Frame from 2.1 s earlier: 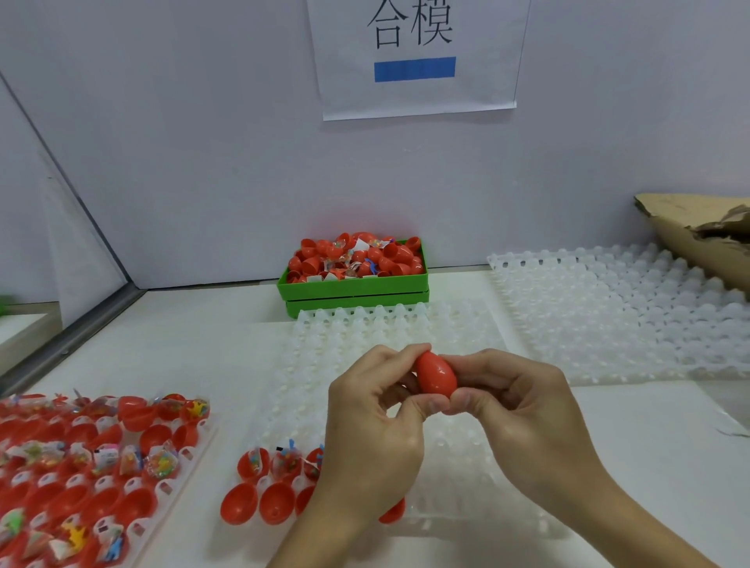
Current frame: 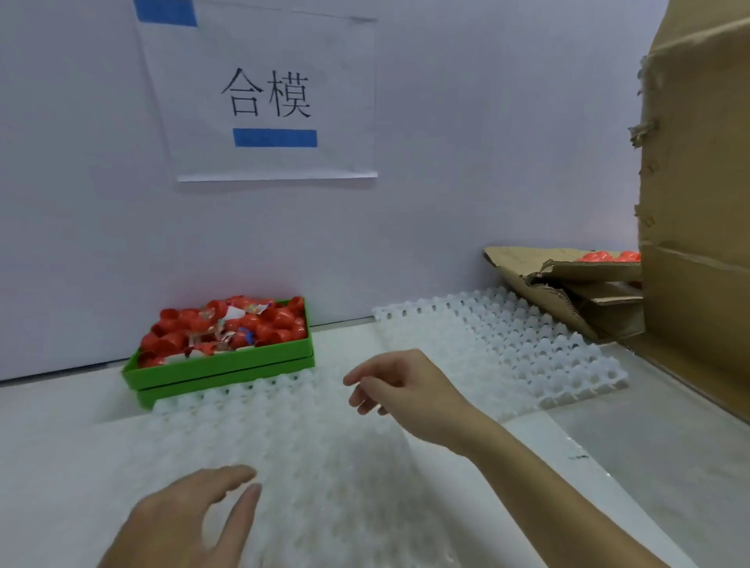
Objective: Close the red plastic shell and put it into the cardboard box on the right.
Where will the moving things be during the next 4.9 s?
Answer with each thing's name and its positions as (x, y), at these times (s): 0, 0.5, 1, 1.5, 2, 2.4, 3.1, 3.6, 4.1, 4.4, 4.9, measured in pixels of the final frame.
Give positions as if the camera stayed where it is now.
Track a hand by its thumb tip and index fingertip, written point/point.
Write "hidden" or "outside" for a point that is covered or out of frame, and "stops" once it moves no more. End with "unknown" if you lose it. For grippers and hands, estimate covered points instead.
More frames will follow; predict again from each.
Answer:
red hinged plastic egg shell: outside outside outside (257, 532) (248, 532) (245, 533) (245, 530) (242, 531) (259, 501) (255, 503) (255, 510)
small wrapped toy with paper slip: hidden outside outside (295, 478) (290, 483) (290, 481) (295, 477) (295, 469) (313, 450) (307, 466) (302, 478)

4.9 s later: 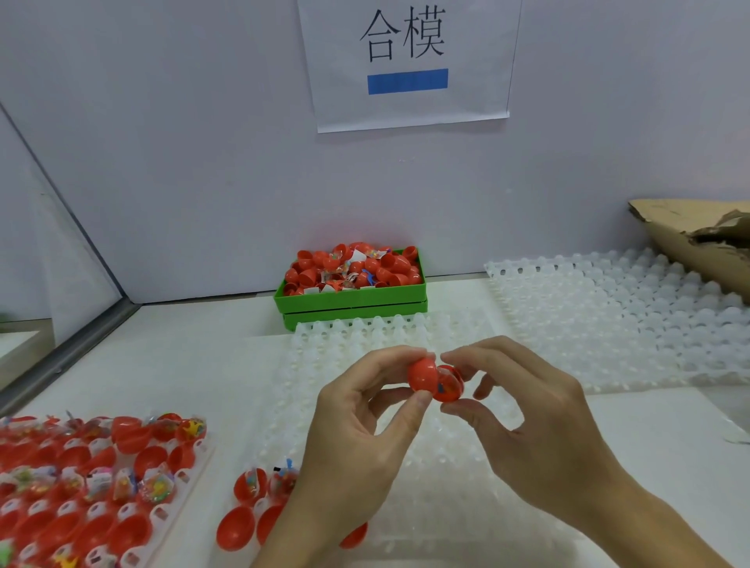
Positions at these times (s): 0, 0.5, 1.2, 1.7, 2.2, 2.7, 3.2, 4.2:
red hinged plastic egg shell: (435, 379) (436, 381) (438, 385) (443, 390) (438, 388) (436, 396) stops
left hand: (430, 391)/(433, 352) (432, 396)/(439, 358) (435, 402)/(440, 364) (450, 411)/(450, 369) (449, 418)/(440, 373) (432, 415)/(442, 379) (443, 418)/(440, 378) (438, 417)/(442, 383)
right hand: (444, 402)/(438, 360) (452, 398)/(443, 376) (445, 398)/(452, 368) (441, 402)/(454, 354) (441, 405)/(436, 368) (448, 411)/(431, 379) (449, 411)/(434, 381) (455, 413)/(429, 386)

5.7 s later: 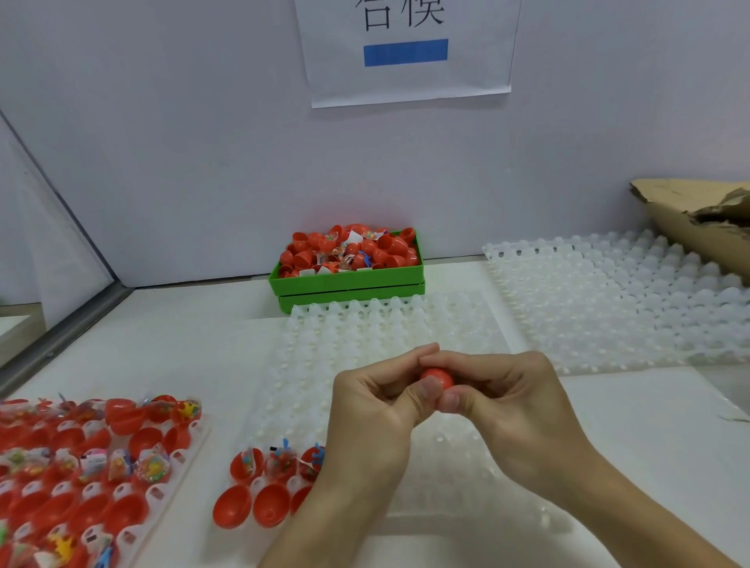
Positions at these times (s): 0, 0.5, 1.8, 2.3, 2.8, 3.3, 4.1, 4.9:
red hinged plastic egg shell: (437, 379) (430, 367) (425, 354) (435, 366) (438, 360) (463, 342) (458, 345) (397, 180)
small wrapped toy with paper slip: hidden hidden hidden (418, 379) (424, 380) (407, 377) (383, 382) (348, 383)
left hand: (443, 383)/(446, 347) (401, 336)/(446, 339) (407, 354)/(443, 362) (407, 354)/(423, 349) (412, 355)/(420, 349) (397, 353)/(420, 347) (394, 356)/(400, 343) (345, 375)/(373, 365)
right hand: (429, 394)/(416, 353) (435, 384)/(423, 348) (483, 334)/(454, 320) (452, 358)/(439, 350) (432, 379)/(417, 345) (475, 332)/(450, 350) (471, 343)/(454, 335) (395, 177)/(411, 166)

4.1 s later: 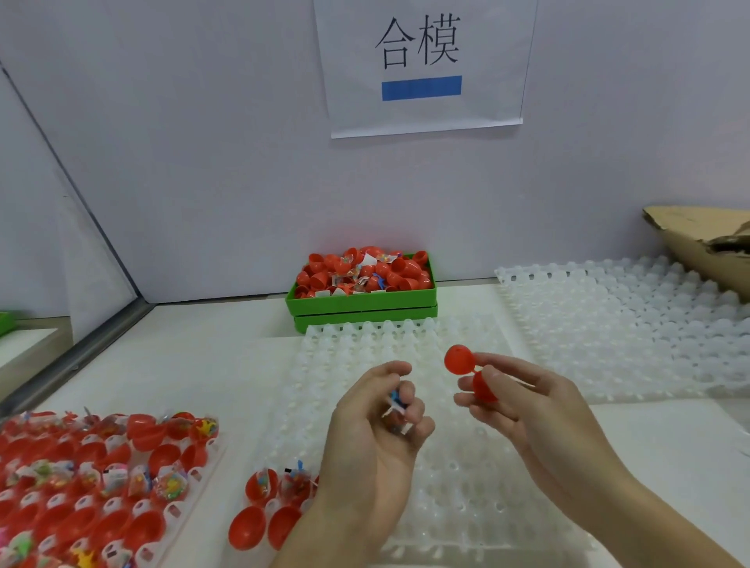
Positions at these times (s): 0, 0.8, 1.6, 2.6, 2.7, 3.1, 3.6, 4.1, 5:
red hinged plastic egg shell: (471, 371) (412, 207) hidden hidden hidden hidden hidden hidden hidden
small wrapped toy with paper slip: (397, 408) (362, 407) (352, 405) hidden hidden hidden hidden hidden hidden
red hinged egg shell with blue toy: hidden hidden hidden hidden hidden (369, 500) (369, 500) (369, 506) (440, 402)
left hand: (409, 382)/(415, 369) (359, 397)/(388, 389) (350, 402)/(370, 382) (322, 233)/(344, 221) (314, 231)/(336, 220) (342, 324)/(366, 331) (367, 416)/(380, 424) (391, 482)/(376, 469) (435, 384)/(438, 392)
right hand: (485, 370)/(467, 361) (410, 204)/(425, 193) (453, 280)/(437, 284) (487, 292)/(469, 283) (479, 302)/(459, 293) (458, 345)/(436, 349) (443, 472)/(424, 466) (445, 464)/(427, 462) (443, 416)/(440, 394)

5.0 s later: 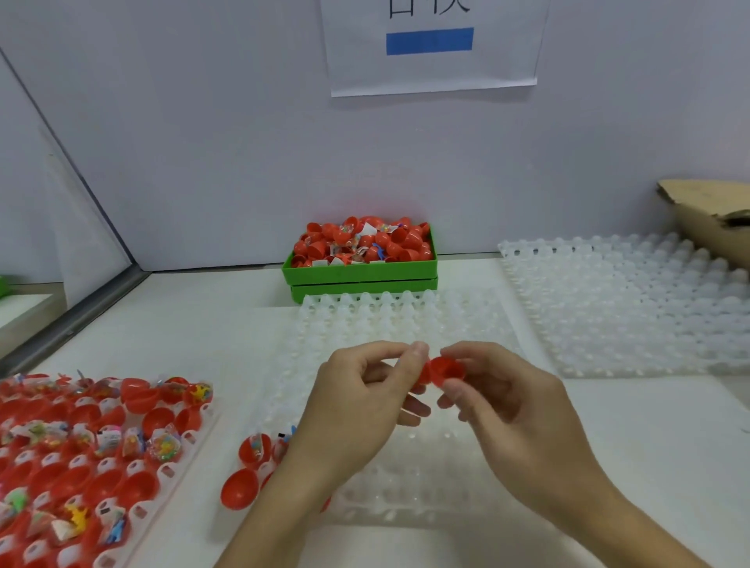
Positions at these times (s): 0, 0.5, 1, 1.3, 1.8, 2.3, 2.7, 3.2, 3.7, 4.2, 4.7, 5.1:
red hinged egg shell with blue toy: (437, 372) (452, 370) (460, 374) (462, 376) (468, 377) (468, 374) (467, 373) (467, 374) (428, 358) (389, 353) (395, 344) (440, 377)
small white folded paper slip: hidden hidden hidden hidden hidden hidden hidden hidden hidden hidden (389, 196) (437, 355)
left hand: (432, 352)/(435, 361) (451, 386)/(437, 359) (481, 399)/(468, 360) (480, 405)/(465, 362) (480, 399)/(479, 380) (478, 395)/(470, 373) (479, 399)/(467, 360) (479, 400)/(465, 365) (435, 367)/(426, 350) (398, 349)/(378, 336) (404, 350)/(377, 340) (477, 406)/(453, 371)
right hand: (439, 384)/(437, 362) (475, 370)/(456, 347) (473, 366)/(455, 343) (474, 371)/(456, 342) (460, 388)/(453, 351) (465, 384)/(454, 346) (468, 372)/(454, 343) (479, 375)/(457, 343) (453, 311)/(436, 307) (370, 222)/(362, 215) (394, 190)/(389, 192) (454, 347)/(441, 355)

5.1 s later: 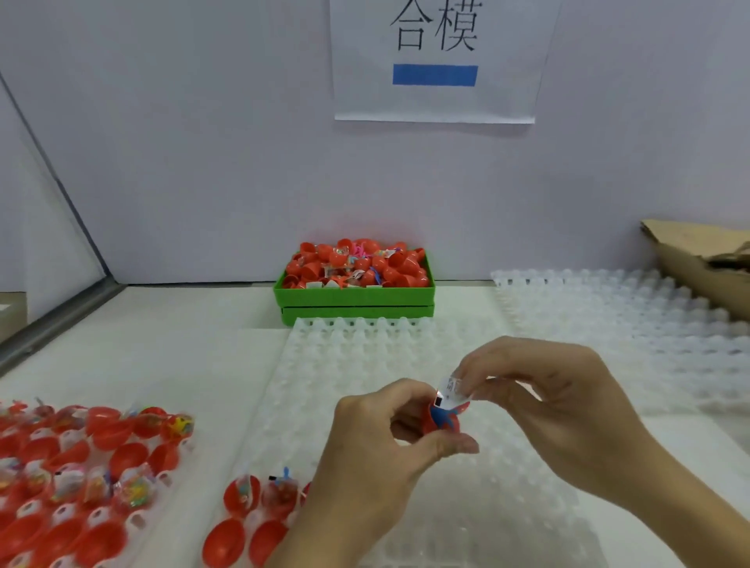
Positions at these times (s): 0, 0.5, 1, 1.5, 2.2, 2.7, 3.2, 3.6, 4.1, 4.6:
red hinged egg shell with blue toy: (444, 413) (453, 431) (438, 408) (438, 411) (444, 382) (450, 384) (461, 396) (460, 398) (457, 401) (464, 394)
small white folded paper slip: (451, 395) (452, 429) (441, 410) (446, 418) (429, 393) (423, 387) (456, 395) (456, 399) (448, 398) hidden
left hand: (494, 452)/(469, 413) (489, 470)/(472, 428) (490, 450)/(455, 399) (487, 454)/(458, 407) (469, 421)/(449, 382) (448, 391)/(430, 386) (454, 409)/(455, 404) (461, 414)/(465, 403) (460, 407)/(470, 376) (467, 423)/(470, 368)
right hand: (468, 386)/(458, 395) (472, 408)/(455, 434) (464, 394)/(457, 377) (444, 410)/(453, 432) (463, 374)/(438, 355) (462, 418)/(455, 362) (477, 432)/(470, 378) (472, 423)/(464, 369) (471, 426)/(469, 381) (475, 420)/(477, 378)

